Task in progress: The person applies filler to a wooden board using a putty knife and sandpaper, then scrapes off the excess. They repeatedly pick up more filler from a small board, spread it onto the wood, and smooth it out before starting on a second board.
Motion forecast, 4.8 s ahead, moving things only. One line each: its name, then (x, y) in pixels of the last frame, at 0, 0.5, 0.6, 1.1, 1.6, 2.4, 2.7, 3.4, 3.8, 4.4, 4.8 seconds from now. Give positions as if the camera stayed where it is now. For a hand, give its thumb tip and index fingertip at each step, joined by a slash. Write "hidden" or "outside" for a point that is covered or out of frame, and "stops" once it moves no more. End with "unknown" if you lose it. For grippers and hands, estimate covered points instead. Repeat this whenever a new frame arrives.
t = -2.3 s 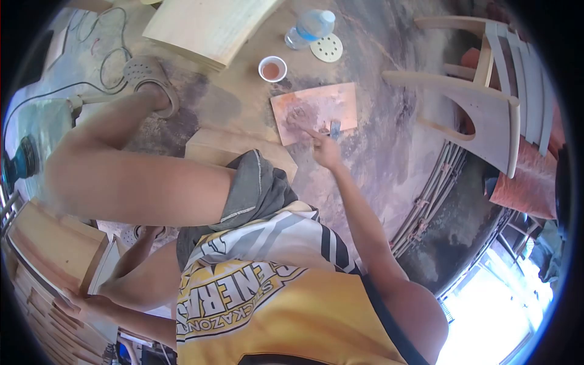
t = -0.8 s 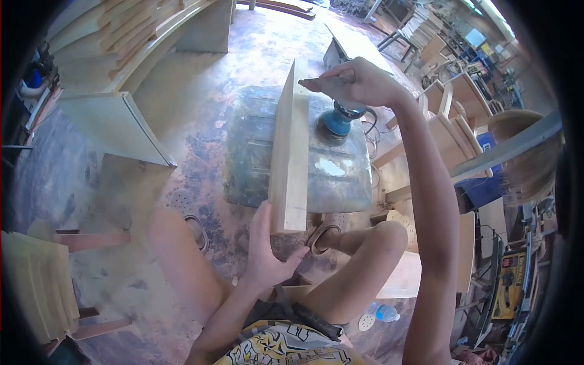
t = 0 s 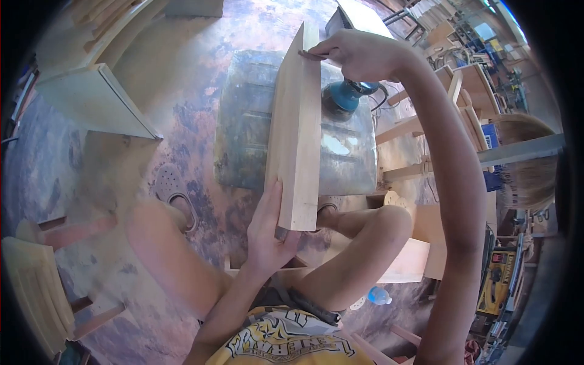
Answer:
thick curved wooden board: (296, 132) (296, 137) (296, 137) (296, 145) (299, 147) (295, 147) (297, 143) (316, 145) (316, 145) (297, 148) (295, 153)
wide metal scraper with wooden grip: (319, 56) (316, 86) (313, 97) (317, 160) (342, 200) (368, 236) (360, 229) (381, 225) (374, 147) (336, 133) (329, 190)
left hand: (299, 220)/(273, 182) (292, 219)/(274, 179) (294, 218)/(274, 180) (304, 217)/(276, 181) (306, 220)/(279, 185) (307, 228)/(277, 180) (302, 231)/(286, 184) (314, 156)/(312, 120) (266, 127)/(264, 90) (315, 236)/(247, 160) (314, 234)/(244, 160)
right hand: (351, 60)/(312, 51) (359, 101)/(303, 81) (359, 115)/(300, 93) (341, 188)/(316, 153) (328, 241)/(311, 206) (386, 269)/(355, 218) (373, 257)/(354, 207) (381, 238)/(380, 197) (388, 168)/(372, 117) (377, 151)/(327, 128) (376, 201)/(319, 177)

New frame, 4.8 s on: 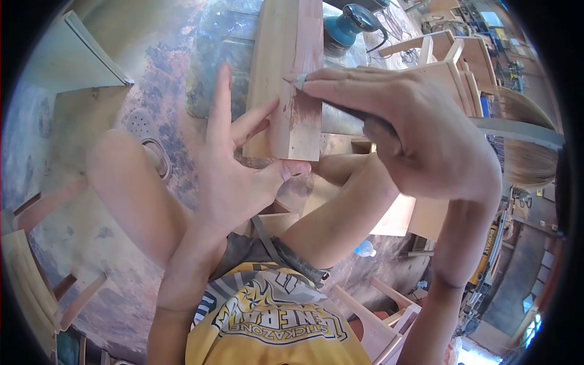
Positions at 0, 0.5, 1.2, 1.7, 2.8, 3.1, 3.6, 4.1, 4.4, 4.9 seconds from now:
thick curved wooden board: (287, 68) (289, 70) (288, 58) (288, 58) (288, 58) (288, 58) (285, 47) (289, 71) stops
wide metal scraper with wooden grip: (338, 103) (349, 139) (363, 187) (361, 191) (396, 175) (400, 174) (441, 125) (444, 243) (391, 267) (377, 285)
left hand: (312, 164)/(223, 69) (301, 152)/(217, 73) (339, 271)/(304, 140) (354, 263)/(355, 183) (301, 234)/(275, 219) (314, 245)/(289, 235) (309, 167)/(253, 100) (286, 238)/(273, 190) (337, 225)/(328, 195) (384, 264)/(385, 250)
right hand: (396, 124)/(325, 85) (348, 206)/(313, 160) (413, 187)/(395, 144) (393, 184)/(374, 150) (418, 187)/(408, 158) (418, 192)/(414, 159) (426, 142)/(454, 111) (439, 253)/(451, 252) (394, 271)/(400, 267) (380, 288)/(384, 285)

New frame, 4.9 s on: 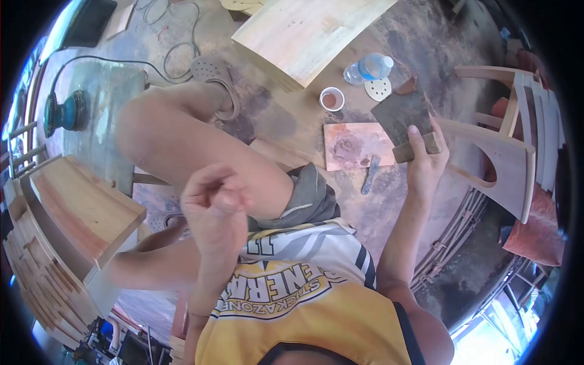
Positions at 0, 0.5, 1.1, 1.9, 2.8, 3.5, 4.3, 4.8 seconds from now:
wide metal scraper with wooden grip: (406, 123) (422, 139) (395, 171) (370, 143) (337, 145) (335, 154) (332, 151) (335, 148)
narrow metal putty knife: (370, 174) (370, 174) (370, 174) hidden (358, 161) (350, 156) (358, 151) (353, 152)
left hand: (228, 190)/(216, 163) (375, 145)/(370, 147) (328, 154)/(328, 143) (366, 141)/(362, 147) (336, 145)/(339, 143) (334, 155)/(339, 153) (330, 152)/(331, 150) (337, 149)/(339, 145)
right hand: (414, 124)/(421, 109) (426, 143)/(432, 131) (396, 174)/(399, 165) (380, 148)/(378, 141) (363, 171)/(366, 160) (355, 157)/(353, 152) (361, 155)/(361, 152) (356, 157)/(352, 153)

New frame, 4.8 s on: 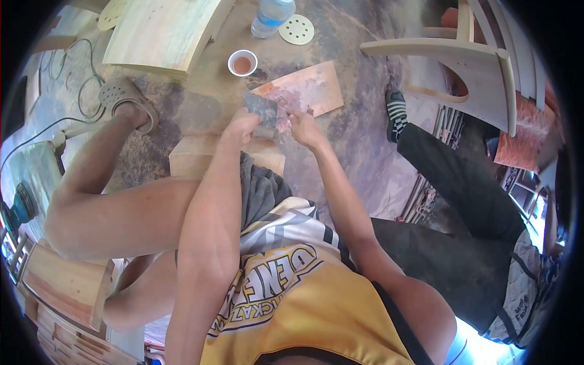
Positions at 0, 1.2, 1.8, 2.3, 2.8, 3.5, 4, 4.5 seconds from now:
wide metal scraper with wooden grip: (262, 113) (264, 114) (272, 110) (279, 119) (277, 120) (279, 113) (268, 118) (263, 142)
narrow metal putty knife: (287, 109) (271, 102) (307, 88) (308, 109) (298, 111) (302, 104) (283, 120) (289, 113)
left hand: (264, 114)/(267, 109) (265, 115)/(264, 111) (261, 101)/(258, 103) (278, 104)/(279, 106) (280, 109)/(276, 103) (278, 100)/(275, 95) (263, 109)/(262, 105) (258, 133)/(254, 131)
right hand: (291, 113)/(287, 111) (282, 110)/(278, 107) (312, 100)/(312, 90) (317, 118)/(312, 108) (317, 120)/(308, 110) (329, 120)/(319, 108) (292, 129)/(290, 115) (293, 122)/(294, 118)

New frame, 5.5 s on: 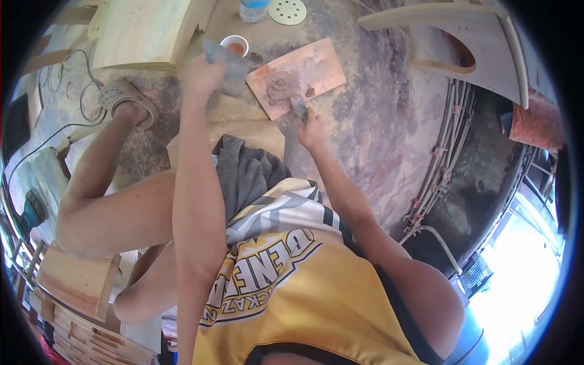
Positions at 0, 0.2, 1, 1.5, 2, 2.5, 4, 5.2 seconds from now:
wide metal scraper with wooden grip: (226, 68) (219, 59) (70, 308) (46, 309) (45, 303) (42, 313) (46, 304) (55, 309)
left hand: (225, 60)/(220, 60) (221, 63)/(212, 61) (83, 303)/(71, 295) (125, 359)/(118, 354) (51, 304)/(48, 301) (50, 303)/(48, 302) (103, 290)/(89, 304) (105, 292)/(90, 304)
right hand: (302, 120)/(312, 105) (296, 123)/(306, 109) (83, 334)/(58, 311) (37, 307)/(46, 310) (40, 304)/(39, 301) unknown

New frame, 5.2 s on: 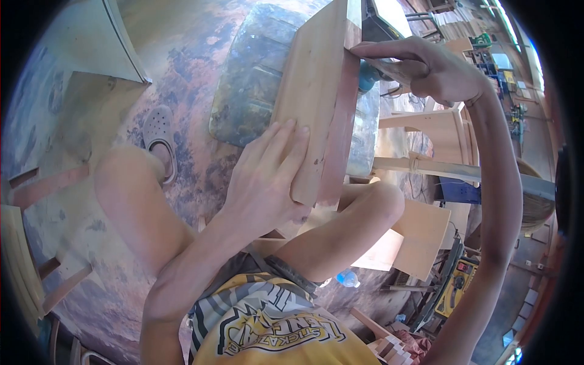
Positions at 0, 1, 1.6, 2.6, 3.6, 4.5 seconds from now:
thick curved wooden board: (321, 105) (322, 108) (322, 103) (322, 108) (319, 104) (296, 94)
wide metal scraper with wooden grip: (388, 68) (390, 105) (389, 141) (377, 213) (410, 294) (359, 182)
left hand: (297, 196)/(303, 130) (299, 196)/(303, 129) (302, 194)/(306, 132) (301, 190)/(303, 132) (304, 216)/(307, 141) (339, 38)/(313, 25)
right hand: (426, 89)/(366, 59) (428, 130)/(357, 86) (429, 167)/(353, 115) (409, 233)/(343, 197) (417, 299)/(382, 293) (371, 191)/(380, 148)

